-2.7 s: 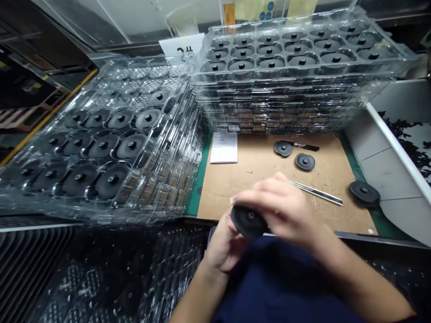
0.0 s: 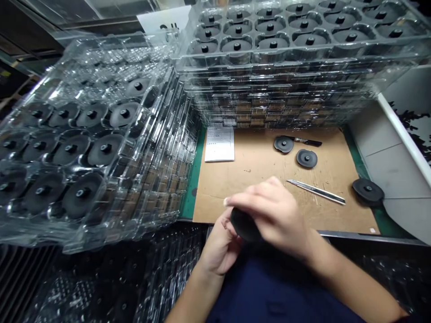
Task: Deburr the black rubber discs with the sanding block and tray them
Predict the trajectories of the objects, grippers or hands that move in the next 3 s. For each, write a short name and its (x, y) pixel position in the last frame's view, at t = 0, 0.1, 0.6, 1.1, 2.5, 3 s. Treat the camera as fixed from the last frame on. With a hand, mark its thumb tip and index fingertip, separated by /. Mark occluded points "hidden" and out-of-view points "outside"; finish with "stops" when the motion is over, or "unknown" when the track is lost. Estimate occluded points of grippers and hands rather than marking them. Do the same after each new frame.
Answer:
black rubber disc: (246, 224) (243, 225) (247, 238) (245, 218) (246, 193) (251, 196)
small white sanding block: (227, 202) (256, 193) (228, 215) (263, 195) (256, 185) (258, 183)
left hand: (241, 219)/(248, 207) (235, 226)/(244, 203) (233, 231)/(249, 213) (236, 222)/(247, 195) (257, 213)/(222, 172) (262, 215)/(228, 170)
right hand: (252, 207)/(236, 203) (262, 196)/(251, 192) (262, 213)/(244, 207) (268, 196)/(258, 193) (271, 192)/(262, 186) (273, 198)/(263, 191)

